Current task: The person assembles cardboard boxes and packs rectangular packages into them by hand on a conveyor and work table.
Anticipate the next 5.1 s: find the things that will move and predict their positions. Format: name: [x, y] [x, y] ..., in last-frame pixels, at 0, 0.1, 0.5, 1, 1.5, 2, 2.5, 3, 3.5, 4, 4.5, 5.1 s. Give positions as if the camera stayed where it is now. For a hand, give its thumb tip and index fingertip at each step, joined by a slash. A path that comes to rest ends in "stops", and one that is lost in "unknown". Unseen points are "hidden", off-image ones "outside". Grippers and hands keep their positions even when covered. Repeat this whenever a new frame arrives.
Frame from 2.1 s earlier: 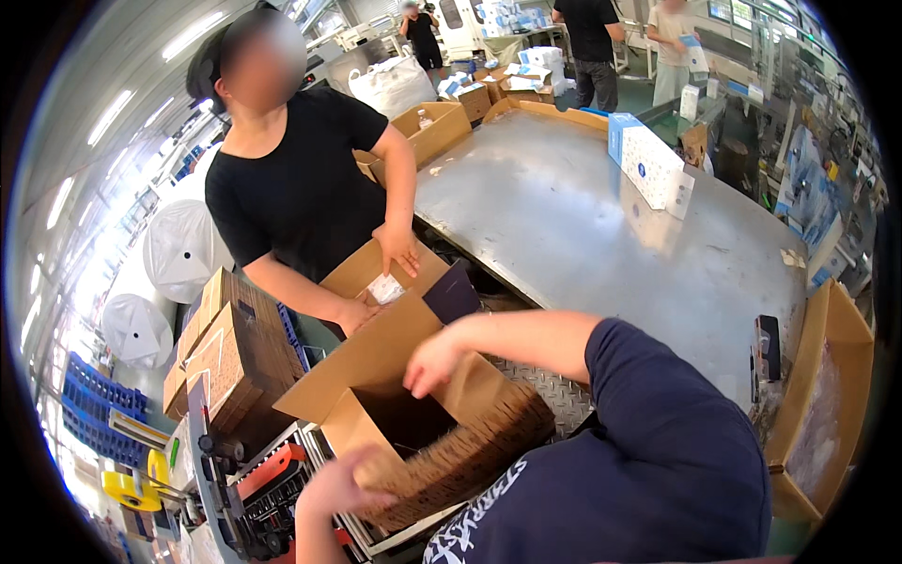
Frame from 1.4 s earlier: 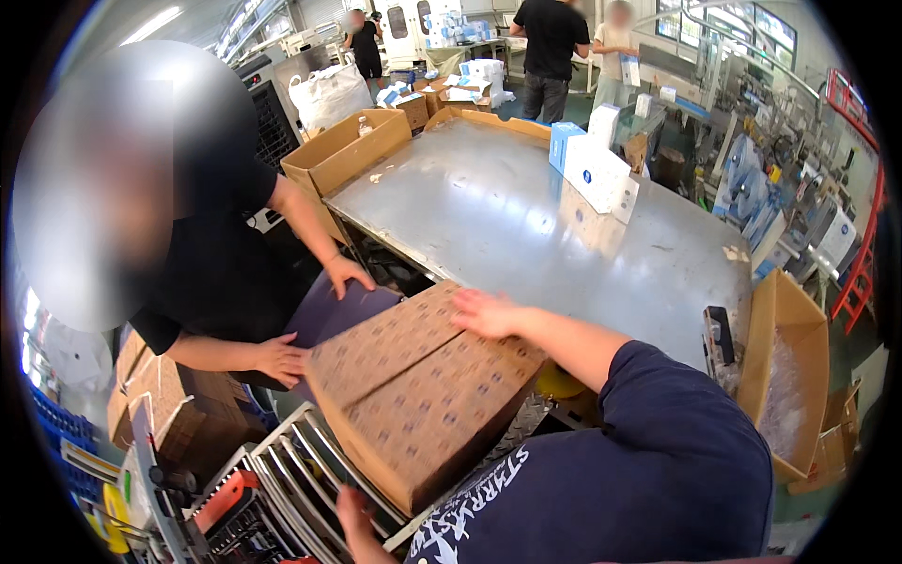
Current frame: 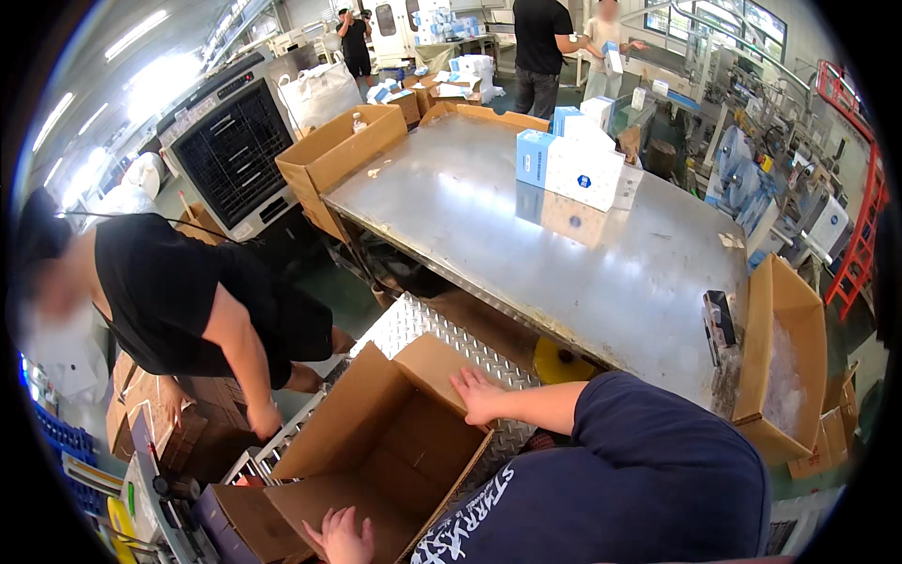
cardboard box with navy top: [388, 451] [385, 460] [434, 431] [445, 392] [411, 382] stops
bunch of three blue-white tissue packs: [574, 159] [574, 159] [574, 159] [574, 159] [574, 159] [561, 163] [561, 167] [553, 178] [595, 266] [573, 250] [444, 324] [438, 425]
left hand: [366, 520]/[350, 507] [354, 528]/[336, 515] [402, 509]/[353, 494] [415, 470]/[364, 456] [571, 297]/[571, 280] [547, 311]/[549, 302] [533, 301]/[533, 294] [536, 215]/[517, 209] [560, 286]/[542, 273] [552, 342]/[549, 319] [376, 387]/[379, 329] [445, 440]/[441, 408]
right hand: [468, 419]/[451, 376] [467, 429]/[441, 393] [520, 391]/[490, 367] [532, 353]/[509, 338] [577, 287]/[575, 283] [581, 171]/[587, 162] [603, 165]/[610, 152] [580, 193]/[588, 173] [635, 237]/[618, 245] [640, 299]/[624, 270] [585, 389]/[552, 386] [609, 255]/[598, 241]

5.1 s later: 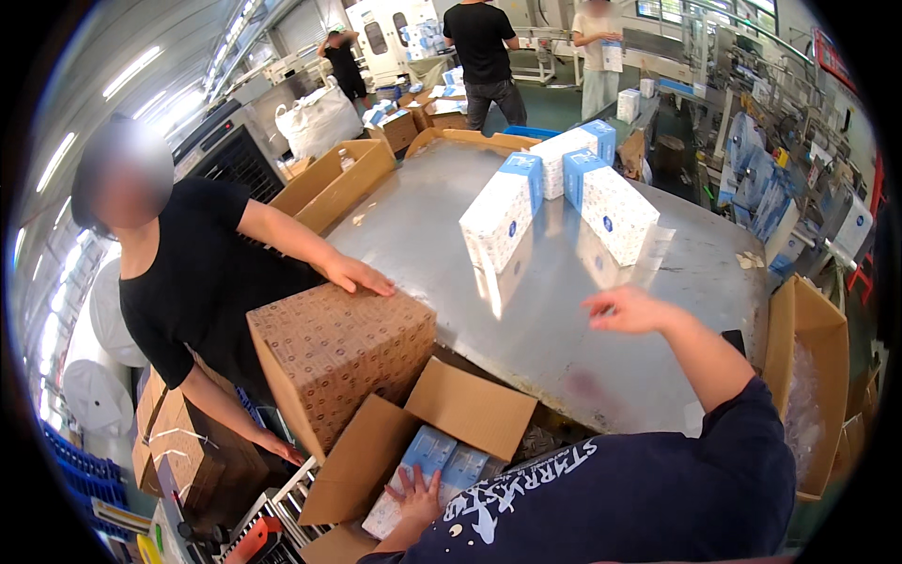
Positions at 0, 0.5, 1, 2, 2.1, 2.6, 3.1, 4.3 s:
blue-white tissue pack: [500, 211] [500, 211] [513, 203] [570, 280] [585, 281] stops
blue-white tissue pack: [610, 207] [613, 205] [631, 269] [635, 298] stops
blue-white tissue pack: [571, 152] [571, 152] [571, 152] [571, 152] [571, 152] [571, 152] [616, 193] [680, 299]
left hand: [439, 491]/[433, 464] [451, 457]/[438, 450] [495, 243]/[473, 217] [556, 312]/[551, 295] [566, 309]/[563, 296] [569, 218]/[574, 175] [604, 207]/[605, 160] [476, 388]/[480, 364]
right hand: [598, 324]/[588, 303] [633, 234]/[642, 209] [642, 309]/[656, 280] [736, 307]/[738, 300] [787, 326]/[791, 323] [755, 425]/[764, 421] [751, 433]/[757, 431] [734, 365]/[735, 347]

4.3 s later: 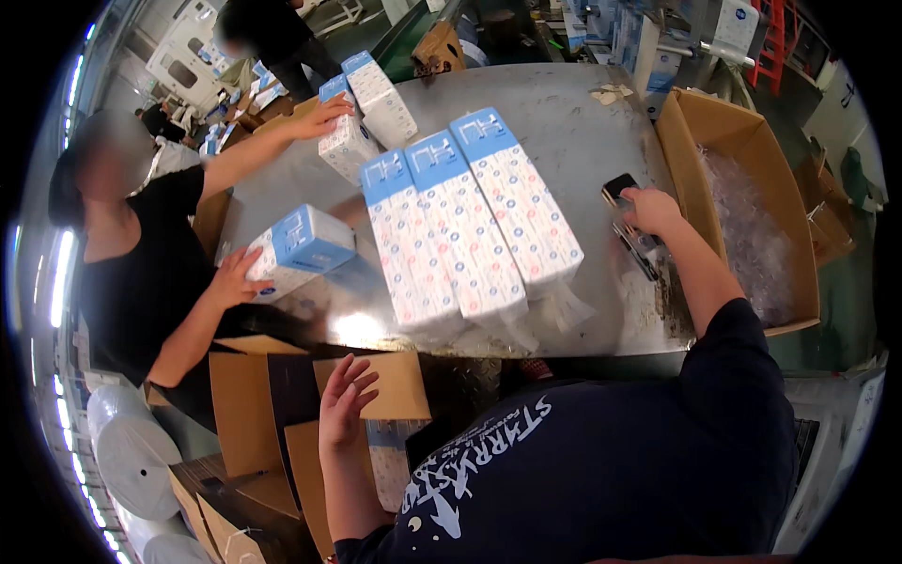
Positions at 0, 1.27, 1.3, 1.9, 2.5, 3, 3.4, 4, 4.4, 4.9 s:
cardboard box with navy top: [369, 444] [369, 444] [369, 444] [369, 444] [369, 444] [369, 444] [369, 444] [369, 444] [399, 500] [380, 513]
blue-white tissue pack: [409, 243] [409, 243] [409, 243] [409, 243] [367, 270] [270, 372] outside [346, 539] outside outside
blue-white tissue pack: [465, 226] [465, 226] [465, 226] [465, 226] [428, 248] [314, 236] [278, 491] [383, 527] stops
blue-white tissue pack: [516, 197] [516, 197] [516, 197] [539, 172] [472, 209] [404, 150] [365, 446] [405, 551] [405, 551] hidden
small clear plastic packet: [624, 214] [383, 367] [374, 369] [401, 455] hidden hidden hidden hidden hidden hidden
left hand: [352, 386]/[350, 358] [367, 379]/[362, 385] [362, 384]/[357, 390] [410, 451]/[404, 451] [371, 291]/[366, 283] [381, 390]/[352, 367] outside [414, 521]/[382, 509] [440, 536]/[421, 526] [425, 509]/[378, 511]
right hand: [633, 213]/[626, 194] [367, 348]/[366, 345] [370, 339]/[368, 335] [567, 165]/[564, 166] [484, 171]/[474, 202] [421, 149]/[387, 188] [439, 476]/[435, 465] [422, 460]/[392, 449] [372, 417]/[363, 404] [331, 456]/[302, 456]

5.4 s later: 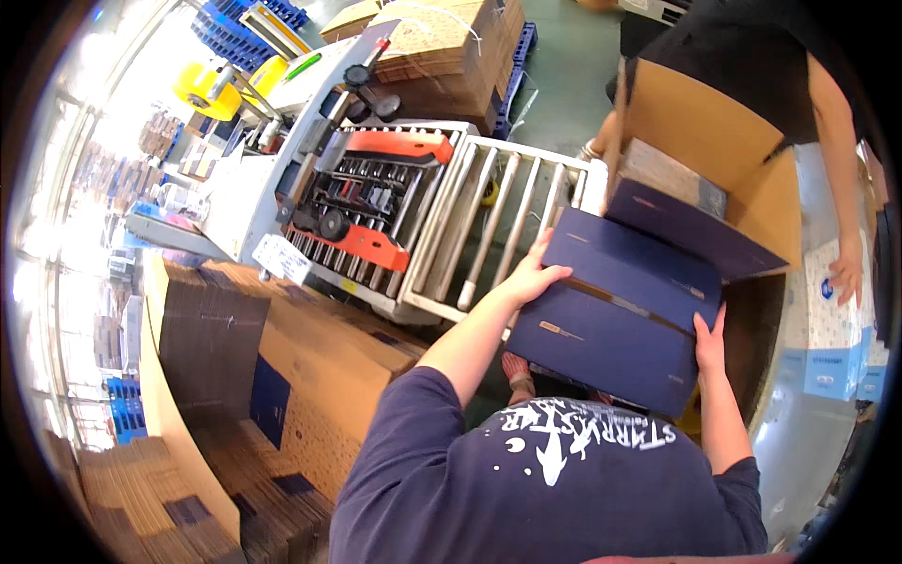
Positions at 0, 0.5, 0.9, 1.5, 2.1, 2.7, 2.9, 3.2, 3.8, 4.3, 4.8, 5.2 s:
cardboard box with navy top: [617, 310] [397, 169] [361, 164] [322, 204] [322, 204] hidden hidden hidden hidden hidden hidden hidden
cardboard box with navy top: [321, 395] [321, 395] [321, 395] [325, 392] [349, 404] [474, 444] [531, 427] [533, 343] [575, 314] [641, 302] [664, 329] [534, 304]
left hand: [566, 269]/[558, 234] [439, 187]/[418, 157] [392, 165]/[374, 149] [393, 412]/[368, 388] [419, 435]/[417, 412] [619, 510]/[619, 491] [580, 369]/[563, 306] [483, 222]/[406, 166] [516, 384]/[540, 324] [567, 324]/[564, 244] [560, 322]/[556, 321] [420, 314]/[431, 280]
right hand: [696, 318]/[710, 300] [517, 181]/[545, 171] [455, 146]/[480, 130] [547, 333]/[554, 333] [622, 352]/[619, 341] [659, 542]/[583, 471] [657, 519]/[617, 421] [686, 413]/[673, 343] [645, 382]/[646, 306] [744, 201]/[752, 156] [797, 307]/[784, 298] [756, 313]/[716, 291]

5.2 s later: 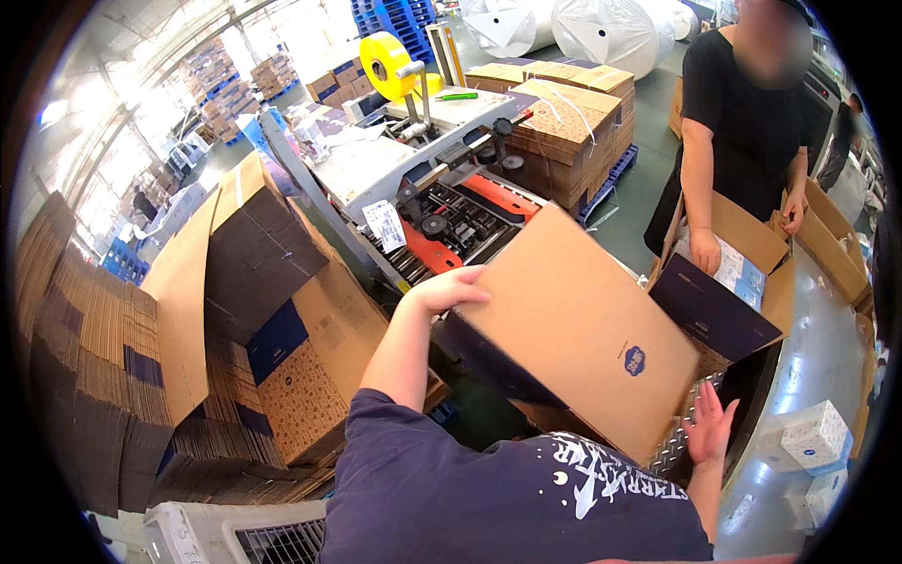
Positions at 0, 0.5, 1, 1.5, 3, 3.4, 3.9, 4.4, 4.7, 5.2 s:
cardboard box with navy top: [578, 338] [617, 355] [604, 358] [674, 418] [677, 381] stops
blue-white tissue pack: hidden hidden hidden hidden [816, 470] [797, 461] [786, 492] [781, 502] stops
blue-white tissue pack: hidden hidden hidden hidden [761, 525] [773, 532] [768, 538] [779, 539] [772, 529] [778, 530]
left hand: [505, 302]/[518, 286] [552, 348]/[562, 325] [556, 324]/[559, 295] [618, 421]/[619, 378] [781, 493]/[808, 468] [782, 470]/[803, 426] [767, 503]/[787, 462] [759, 515]/[783, 474] [758, 515]/[779, 477] [770, 508]/[787, 473]
right hand: [738, 400]/[710, 381] [704, 417]/[722, 391] [652, 433]/[664, 399] [715, 485]/[736, 461] [772, 541]/[777, 536] unknown

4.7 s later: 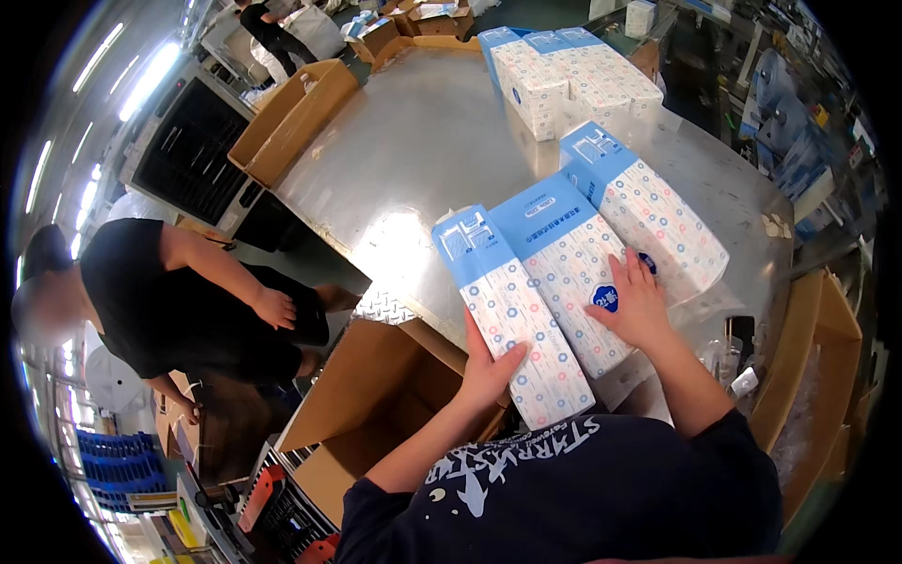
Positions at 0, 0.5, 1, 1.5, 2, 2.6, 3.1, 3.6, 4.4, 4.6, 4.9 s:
blue-white tissue pack: [512, 316] [514, 293] [436, 308] [256, 342] [396, 429] [391, 415] [375, 396] stops
blue-white tissue pack: [567, 272] [570, 263] [520, 265] [479, 362] [425, 453] [417, 435] [412, 428] [405, 421] stops
blue-white tissue pack: [645, 211] [631, 211] [606, 237] [643, 223] [447, 450] stops
bunch of three blue-white tissue packs: [575, 82] [575, 82] [575, 82] [575, 82] [575, 82] [575, 82] [575, 82] [604, 94] [634, 108] [597, 132] [574, 136]
small clear plastic packet: hidden hidden hidden hidden hidden [726, 323] [430, 376] [409, 432] hidden hidden hidden
left hand: [523, 343]/[481, 299] [521, 314]/[484, 271] [471, 359]/[452, 308] [333, 472]/[318, 444] [391, 425]/[386, 400] [427, 449]/[418, 409] [425, 374]/[452, 342] [401, 430]/[398, 425] [395, 418]/[390, 401] [393, 438]/[372, 422] [377, 441]/[368, 432]
right hand: [596, 306]/[610, 256] [641, 232]/[639, 174] [623, 261]/[600, 230] [518, 447]/[498, 406] [676, 331]/[686, 303] [720, 324]/[728, 316] [438, 370]/[427, 364] unknown

